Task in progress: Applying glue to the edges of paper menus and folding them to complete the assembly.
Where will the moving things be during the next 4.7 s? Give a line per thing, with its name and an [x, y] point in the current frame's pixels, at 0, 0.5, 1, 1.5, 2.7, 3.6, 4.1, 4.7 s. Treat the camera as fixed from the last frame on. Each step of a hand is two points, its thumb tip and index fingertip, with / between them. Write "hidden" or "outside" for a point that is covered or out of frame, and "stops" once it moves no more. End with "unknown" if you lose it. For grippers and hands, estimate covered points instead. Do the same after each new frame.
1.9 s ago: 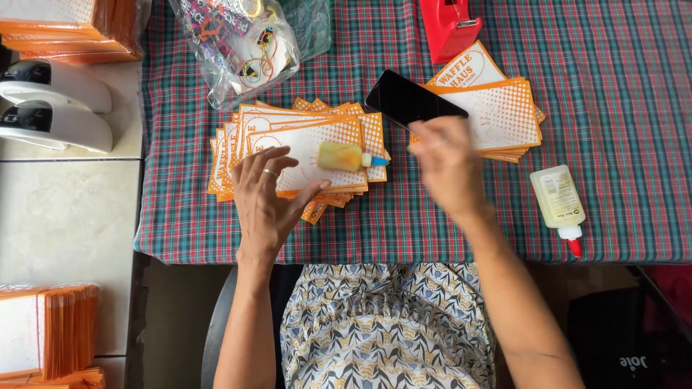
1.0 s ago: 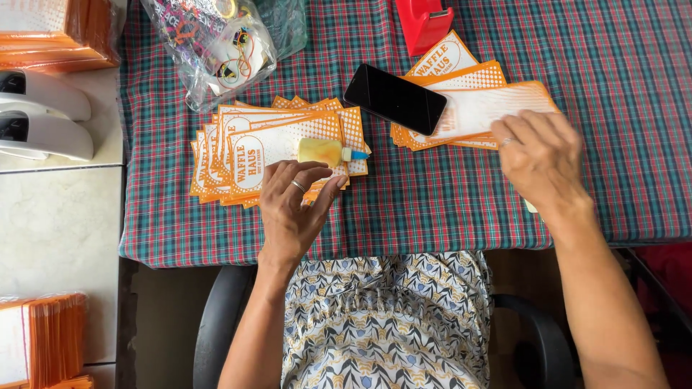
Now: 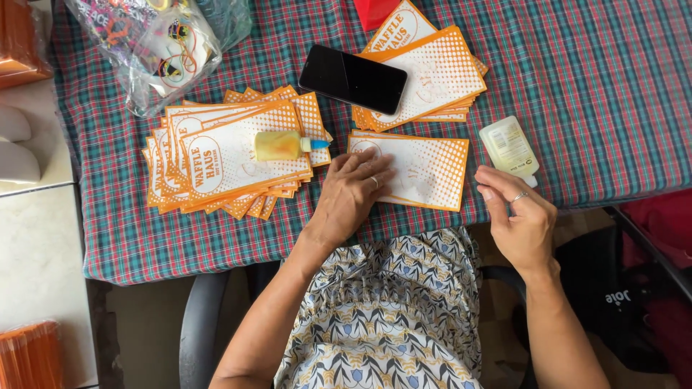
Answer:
large glue bottle with red tip: [510, 151] [510, 151] [510, 151] [574, 149] [511, 173] [411, 216] [506, 168] [517, 163]
orange and white paper menu: [409, 172] [410, 191] [401, 189] [395, 168] [393, 166] [390, 161] [394, 166] [393, 177]
left hand: [389, 189]/[394, 173] [394, 178]/[389, 179] [435, 198]/[434, 188] [432, 180]/[422, 142] [428, 189]/[420, 147] [416, 151]/[414, 181] [428, 208]/[426, 200] [359, 220]/[361, 214]
right hand: [486, 188]/[476, 173] [486, 199]/[461, 202] [496, 176]/[477, 154] [550, 155]/[574, 142] [494, 184]/[512, 166] [401, 222]/[410, 205] [509, 171]/[534, 152] [447, 204]/[442, 205]

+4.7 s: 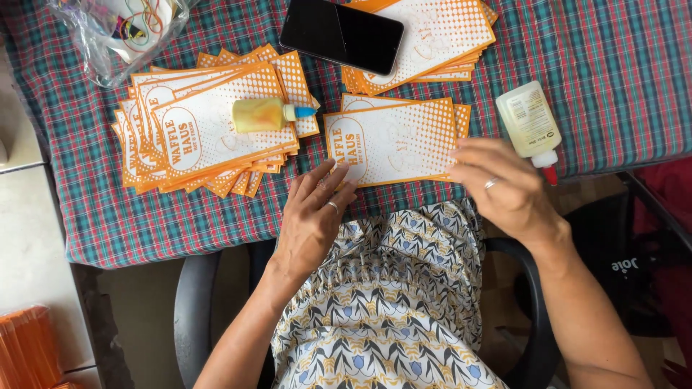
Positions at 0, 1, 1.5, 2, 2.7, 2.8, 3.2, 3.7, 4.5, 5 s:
small yellow glue bottle with blue tip: [266, 115] [266, 115] [266, 115] [266, 115] [274, 105] [239, 95] [60, 90] [243, 106] [230, 106] [230, 106]
orange and white paper menu: [390, 143] [390, 141] [391, 142] [394, 146] [385, 182] [391, 195] [291, 92] [242, 113] stops
orange and white paper menu: [405, 104] [405, 104] [405, 104] [405, 104] [405, 104] [405, 104] [405, 104] [405, 104] [413, 119] [422, 118]
left hand: [353, 192]/[355, 185] [352, 187]/[352, 178] [371, 168]/[375, 170] [346, 152]/[332, 118] [259, 123]/[264, 84] [235, 115]/[223, 73] [70, 105]/outside [267, 117]/[257, 88] [392, 156]/[383, 152] [409, 144]/[413, 119]
right hand: [451, 171]/[445, 172] [446, 173]/[438, 167] [450, 176]/[442, 105] [449, 176]/[442, 103] [383, 234]/[373, 197] [407, 214]/[384, 208] [306, 126]/[273, 112] [397, 154]/[380, 138] [521, 140]/[516, 138] [485, 158]/[451, 136]

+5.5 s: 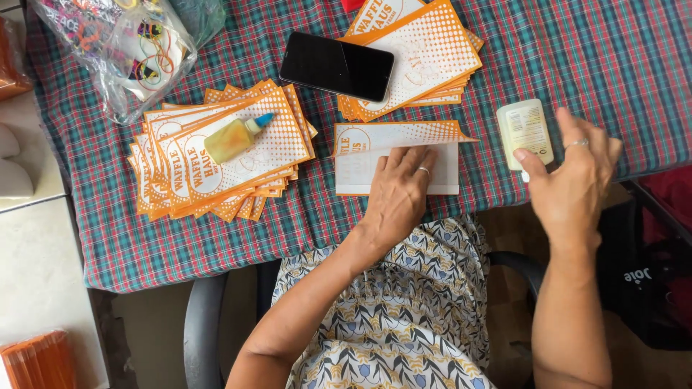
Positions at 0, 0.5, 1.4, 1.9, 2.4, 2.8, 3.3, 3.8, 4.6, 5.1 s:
orange and white paper menu: [397, 159] [401, 159] [385, 171] [388, 168] [397, 163] stops
left hand: [423, 174]/[435, 156] [404, 162]/[415, 152] [362, 185]/[371, 181] [368, 208]/[375, 178] [367, 211]/[371, 178] [366, 210]/[380, 175] [362, 209]/[380, 198] [367, 213]/[390, 209] [366, 214]/[385, 203] [379, 213]/[396, 192]
right hand: [520, 154]/[564, 111] [427, 203]/[418, 191] [368, 234]/[359, 211] [368, 232]/[358, 211] [385, 235]/[380, 206] [413, 232]/[416, 196] [375, 254]/[358, 210] [443, 223]/[448, 187] [388, 235]/[381, 204] [393, 244]/[383, 212]

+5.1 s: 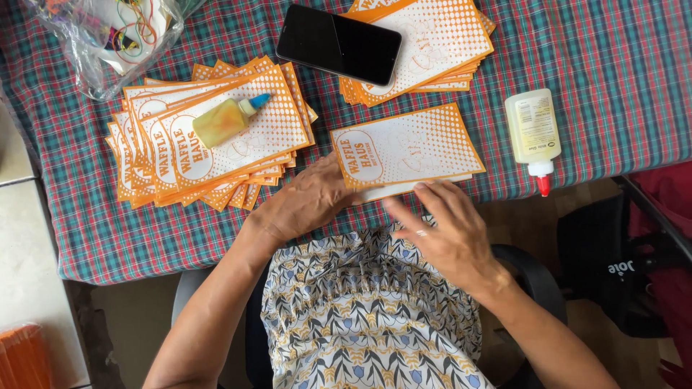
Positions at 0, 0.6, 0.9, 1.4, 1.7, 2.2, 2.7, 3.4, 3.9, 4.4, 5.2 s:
large glue bottle with red tip: [533, 131] [533, 131] [533, 131] [580, 129] [529, 117] [514, 110] [522, 138] [467, 180] [424, 177] [513, 132] [507, 123]
orange and white paper menu: [407, 151] [405, 149] [391, 151] [391, 152] [392, 144] [390, 145] [389, 145] [393, 155] [389, 150] stops
left hand: [383, 203]/[400, 181] [352, 198]/[384, 134] [410, 156]/[420, 137] [423, 164]/[410, 124] [430, 161]/[413, 114] [436, 171]/[412, 113] [435, 175]/[411, 113] [427, 143]/[413, 146] [389, 122]/[408, 152] [356, 207]/[372, 207] [353, 199]/[355, 194]
right hand: [393, 235]/[385, 202] [442, 213]/[455, 181] [516, 149]/[542, 131] [556, 144]/[583, 109] [513, 124]/[554, 103] [498, 118]/[530, 96] [508, 146]/[534, 127] [454, 188]/[478, 169] [414, 184]/[429, 164] [515, 119]/[530, 105] [446, 178]/[442, 174]

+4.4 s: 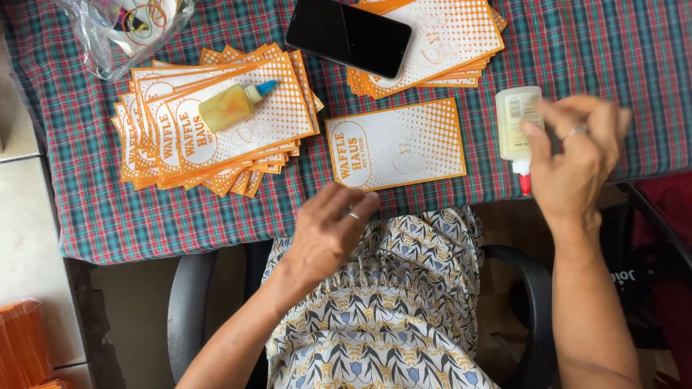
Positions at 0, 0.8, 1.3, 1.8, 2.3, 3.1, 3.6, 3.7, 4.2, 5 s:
small yellow glue bottle with blue tip: [231, 107] [231, 107] [231, 107] [231, 107] [231, 107] [231, 107] [240, 80] [257, 16] [258, 112] [258, 112]
orange and white paper menu: [396, 145] [393, 143] [394, 147] [394, 147] [395, 149] [388, 196] [146, 111] [184, 98] [223, 114] [223, 114]
orange and white paper menu: [437, 40] [437, 40] [437, 40] [437, 40] [437, 40] [437, 40] [437, 40] [437, 40] [437, 40] [455, 74]
left hand: [358, 198]/[375, 198] [356, 190]/[358, 185] [355, 205]/[354, 185] [431, 140]/[413, 108] [356, 158]/[324, 122] [377, 224]/[403, 185] [113, 147]/[109, 103] [174, 136]/[186, 104] [227, 141]/[210, 139] [302, 147]/[289, 144]
right hand: [523, 116]/[539, 103] [450, 173]/[447, 169] [464, 176]/[446, 105] [458, 175]/[446, 108] [464, 177]/[447, 104] [370, 100]/[362, 62] [257, 83]/[260, 72] [281, 41]/[288, 24] [364, 57]/[354, 39] [479, 101]/[461, 104]

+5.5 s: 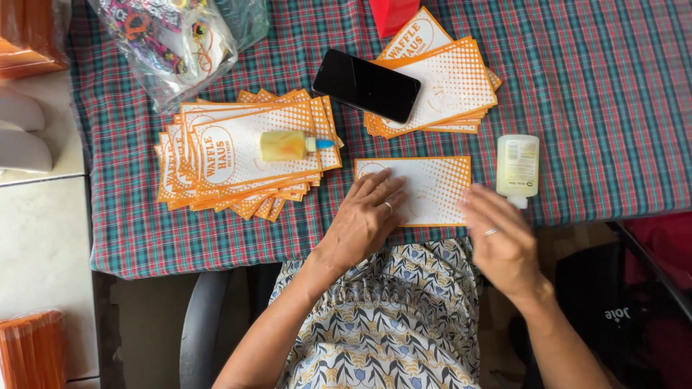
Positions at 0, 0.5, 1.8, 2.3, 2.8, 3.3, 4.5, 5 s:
large glue bottle with red tip: [518, 170] [518, 170] [525, 172] [520, 160] [530, 204] [527, 219] [538, 177] [543, 159]
orange and white paper menu: [414, 192] [416, 192] [405, 166] [404, 164] [400, 165] [402, 162] [414, 172] [414, 193]
left hand: [404, 215]/[406, 195] [407, 193]/[405, 188] [442, 205]/[440, 163] [447, 212]/[441, 161] [447, 214]/[437, 162] [428, 195]/[438, 161] [430, 174]/[390, 113] [422, 230]/[418, 204]
right hand: [469, 216]/[458, 207] [496, 207]/[475, 207] [503, 176]/[533, 164] [501, 166]/[527, 154] [510, 212]/[532, 195] [508, 226]/[533, 216] [536, 168]/[572, 135] [493, 192]/[493, 193]

